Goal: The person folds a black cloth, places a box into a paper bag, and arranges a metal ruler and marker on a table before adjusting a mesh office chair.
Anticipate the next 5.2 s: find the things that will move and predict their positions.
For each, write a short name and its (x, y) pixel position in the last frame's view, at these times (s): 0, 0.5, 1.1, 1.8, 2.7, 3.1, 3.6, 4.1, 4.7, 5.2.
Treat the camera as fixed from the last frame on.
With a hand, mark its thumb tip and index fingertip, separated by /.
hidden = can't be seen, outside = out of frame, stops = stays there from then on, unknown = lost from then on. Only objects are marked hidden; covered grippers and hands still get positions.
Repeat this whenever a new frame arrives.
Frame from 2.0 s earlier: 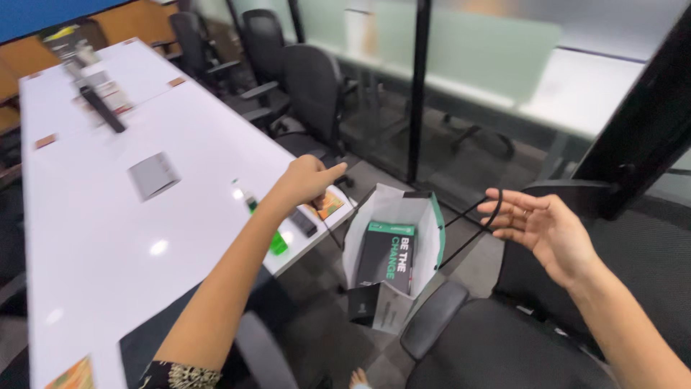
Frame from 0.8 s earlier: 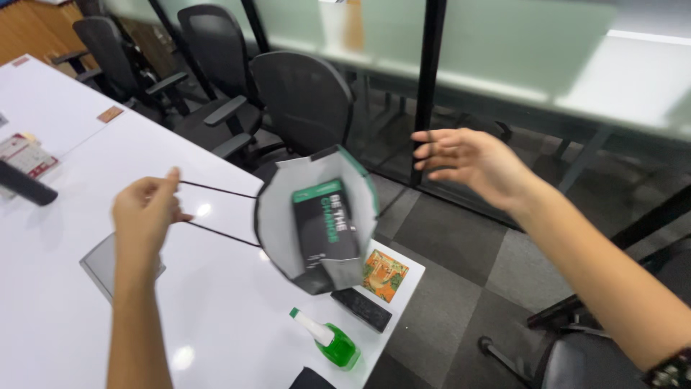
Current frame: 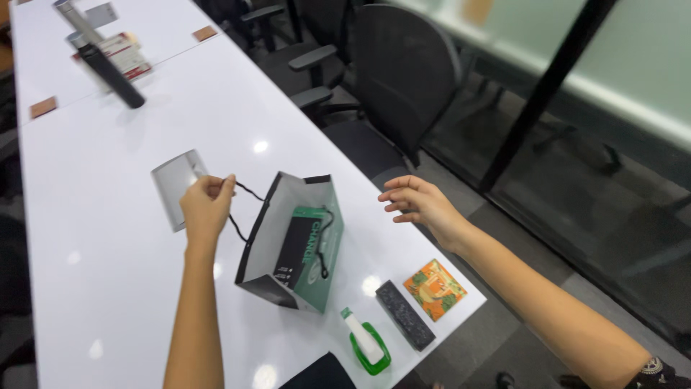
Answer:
green paper bag with a box inside: (292, 243) (318, 229) (309, 235) (269, 253) (229, 239) (227, 233) (160, 236) (160, 236) (160, 236) hidden
left hand: (231, 177)/(226, 187) (271, 241)/(245, 247) (284, 260)/(246, 282) (202, 292)/(197, 274) (165, 260)/(148, 260) (149, 250)/(156, 262) (150, 326)/(146, 336) outside unknown
right hand: (395, 193)/(388, 189) (367, 232)/(360, 226) (344, 172)/(344, 169) (304, 199)/(312, 201) (265, 195)/(275, 203) (265, 189)/(277, 196) (274, 206)/(279, 202) (236, 236)/(237, 204) outside unknown

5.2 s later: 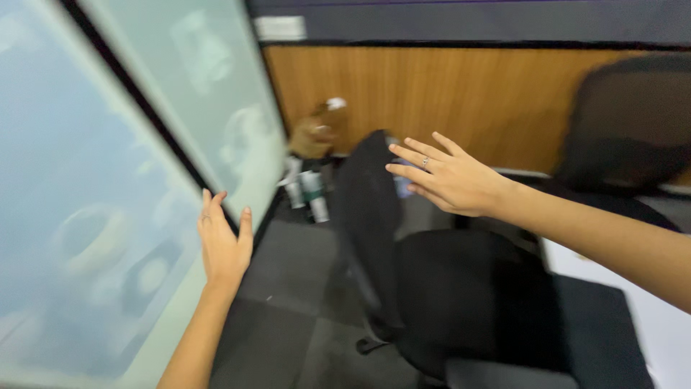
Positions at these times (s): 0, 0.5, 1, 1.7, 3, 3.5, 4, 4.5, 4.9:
left hand: (247, 211)/(220, 192) outside outside outside unknown
right hand: (413, 192)/(392, 166) (232, 201)/(202, 189) (134, 253)/(93, 247) outside outside outside outside outside unknown

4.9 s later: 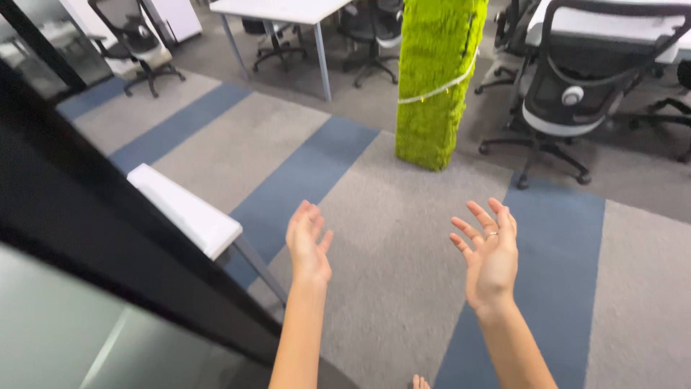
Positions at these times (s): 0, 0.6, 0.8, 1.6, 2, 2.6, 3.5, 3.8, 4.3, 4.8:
metal ruler: hidden (153, 227) (153, 227) (153, 227) (153, 227) (153, 227) (153, 227) (85, 316) (87, 310) (83, 308)
left hand: (307, 213)/(305, 204) (256, 144)/(249, 147) (237, 158)/(230, 162) (201, 158)/(193, 167) (184, 163)/(177, 175) (155, 220)/(146, 238) (122, 288)/(126, 295) (114, 297)/(129, 292) (108, 303)/(125, 285) (101, 279)/(120, 284)
right hand: (507, 213)/(489, 201) (462, 87)/(453, 95) (434, 71)/(429, 80) (302, 63)/(301, 66) (256, 62)/(258, 67) (167, 120)/(164, 123) (135, 281)/(128, 285) (126, 282)/(120, 280) (125, 276)/(121, 272) (128, 272)/(117, 272)

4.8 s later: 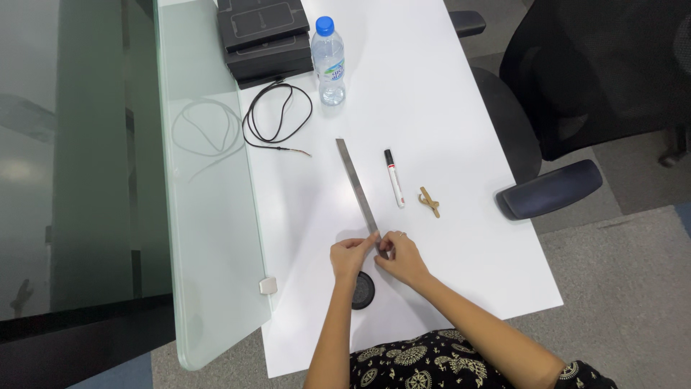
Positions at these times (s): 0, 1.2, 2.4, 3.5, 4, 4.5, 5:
metal ruler: (363, 202) (354, 206) (346, 208) outside outside outside hidden
white marker with black cap: (394, 178) (375, 173) (404, 223) outside outside hidden hidden
left hand: (377, 235)/(368, 246) (365, 237)/(361, 243) (358, 241)/(350, 227) outside outside outside unknown
right hand: (377, 261)/(386, 250) (392, 191)/(393, 180) (409, 235)/(404, 230) outside outside outside outside

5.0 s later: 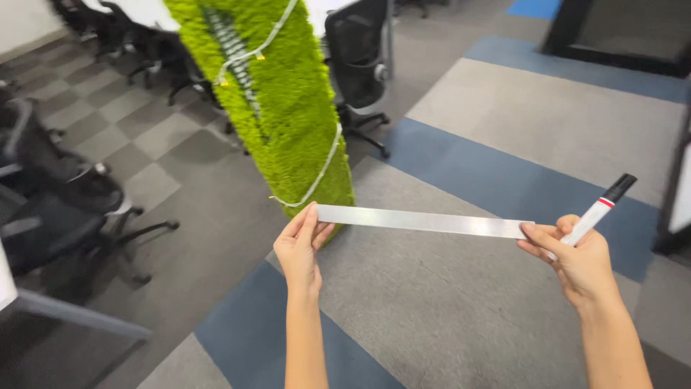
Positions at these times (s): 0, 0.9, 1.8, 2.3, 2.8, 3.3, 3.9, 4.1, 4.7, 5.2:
metal ruler: (423, 221) (423, 181) (543, 171) (643, 188) outside outside outside outside outside outside
white marker with black cap: (593, 216) (546, 148) outside outside outside outside outside outside outside outside
left hand: (312, 215)/(316, 207) (327, 197)/(323, 191) (439, 151)/(447, 155) (518, 137)/(527, 146) outside outside outside outside outside outside
right hand: (535, 231)/(564, 236) (510, 165)/(530, 166) (660, 191)/(688, 201) outside outside outside outside outside outside outside

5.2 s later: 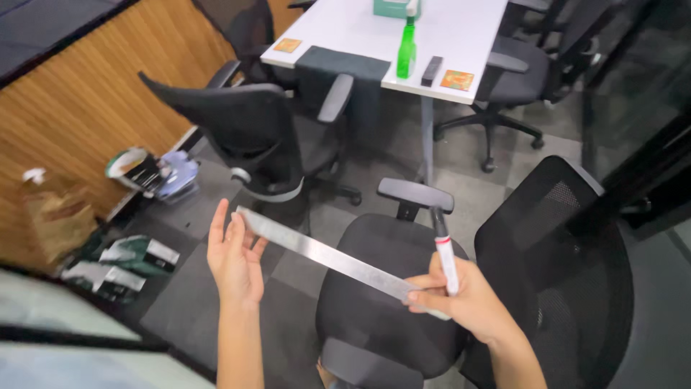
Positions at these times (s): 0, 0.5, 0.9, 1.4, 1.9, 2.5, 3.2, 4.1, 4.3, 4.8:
metal ruler: (340, 263) (354, 225) (352, 221) (357, 179) (356, 190) (318, 178) (339, 105) (432, 65) (431, 54) (418, 33)
white marker with black cap: (445, 251) (482, 226) (479, 217) (514, 208) (516, 212) (458, 161) (501, 89) (583, 65) (571, 54) (543, 15)
left hand: (233, 218)/(225, 199) (262, 221)/(263, 214) (261, 221)/(265, 216) (256, 158)/(257, 150) (251, 183)/(254, 172) (219, 197)/(220, 186) (230, 108)/(220, 101) (337, 53)/(320, 54) (339, 40)/(321, 40) (334, 31)/(321, 32)
right hand: (417, 296)/(442, 286) (447, 229)/(460, 238) (443, 218)/(455, 231) (467, 205)/(486, 221) (475, 209)/(486, 225) (424, 165)/(436, 177) (450, 111)/(480, 112) (539, 81)/(566, 83) (527, 71)/(555, 70) (501, 37)/(529, 32)

